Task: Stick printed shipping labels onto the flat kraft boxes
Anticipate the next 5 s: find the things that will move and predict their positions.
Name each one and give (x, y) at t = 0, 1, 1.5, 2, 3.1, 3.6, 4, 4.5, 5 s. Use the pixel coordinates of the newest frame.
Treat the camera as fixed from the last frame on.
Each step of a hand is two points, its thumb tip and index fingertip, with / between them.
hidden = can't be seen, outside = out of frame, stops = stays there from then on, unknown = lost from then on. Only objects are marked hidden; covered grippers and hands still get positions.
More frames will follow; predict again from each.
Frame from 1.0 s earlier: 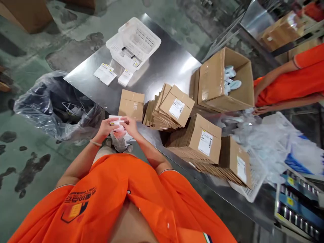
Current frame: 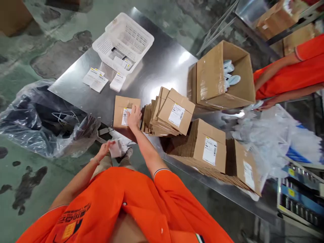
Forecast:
flat kraft box: (126, 112) (123, 105) (177, 110) (177, 110) (177, 110) (177, 110) (177, 110) hidden hidden
flat kraft box: hidden hidden (127, 112) (127, 112) (127, 112) (127, 112) (122, 106) (175, 109) (175, 109)
strip of shipping labels: (116, 148) (112, 133) (117, 136) (117, 148) hidden (114, 138) (111, 136) (114, 136) (116, 144)
printed shipping label: (127, 117) (123, 113) (176, 114) (176, 114) (176, 114) (176, 114) (176, 114) hidden hidden
printed shipping label: hidden hidden hidden (114, 137) (127, 118) (128, 118) (120, 112) (174, 113) (174, 113)
left hand: (117, 141)/(116, 144) (116, 124)/(114, 117) (116, 130)/(109, 116) (118, 141)/(115, 129) unknown
right hand: (131, 112)/(136, 105) (135, 113)/(142, 107) (128, 136)/(130, 132) (115, 135)/(117, 129) (131, 110)/(132, 108) (137, 117)/(141, 113) (130, 112)/(135, 106) (128, 131)/(130, 128) (113, 132)/(115, 130)

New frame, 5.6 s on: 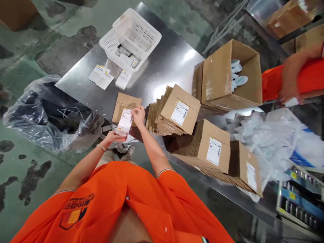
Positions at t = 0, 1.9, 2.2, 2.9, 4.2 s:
strip of shipping labels: (123, 131) (118, 135) (113, 134) (121, 136) hidden
printed shipping label: (126, 118) (185, 115) stops
printed shipping label: hidden hidden hidden (120, 128) (127, 114)
left hand: (126, 138)/(123, 135) (117, 132)/(112, 117) (100, 117)/(93, 110) (124, 130)/(120, 125) unknown
right hand: (131, 113)/(131, 113) (142, 126)/(144, 117) (114, 136)/(119, 134) (123, 128)/(122, 130) (130, 107)/(132, 102)

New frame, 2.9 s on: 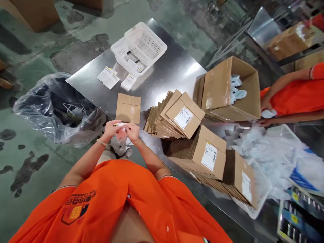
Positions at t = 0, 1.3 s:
printed shipping label: (120, 125) (129, 113)
right hand: (124, 125)/(123, 127) (132, 107)/(134, 103)

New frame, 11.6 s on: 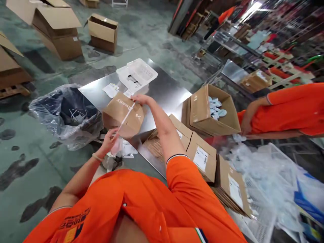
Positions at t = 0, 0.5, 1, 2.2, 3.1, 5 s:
strip of shipping labels: (116, 145) (104, 111) hidden hidden hidden hidden
bundle of flat kraft boxes: (124, 115) (126, 111) (132, 105) (132, 111) stops
white bundling strap: (126, 117) (129, 112) (136, 102) (138, 111) stops
left hand: (119, 130)/(116, 126) (113, 91)/(114, 93) (118, 104)/(119, 98) (129, 116)/(133, 108) (133, 115)/(133, 106) (129, 107)/(128, 108)
right hand: (127, 99)/(131, 99) (127, 127)/(137, 124) unknown

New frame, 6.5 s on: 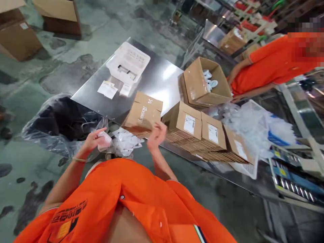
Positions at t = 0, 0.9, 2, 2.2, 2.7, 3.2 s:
strip of shipping labels: (104, 140) (111, 133) (131, 139) (132, 135) (130, 131) (135, 125)
printed shipping label: hidden hidden (127, 130) (126, 126) (126, 121) (127, 104)
bundle of flat kraft boxes: (144, 114) hidden (123, 101) stops
left hand: (106, 138)/(107, 130) (111, 120)/(105, 117) (135, 131)/(129, 125) (134, 127)/(128, 122) (134, 124)/(125, 117) (143, 130)/(139, 128)

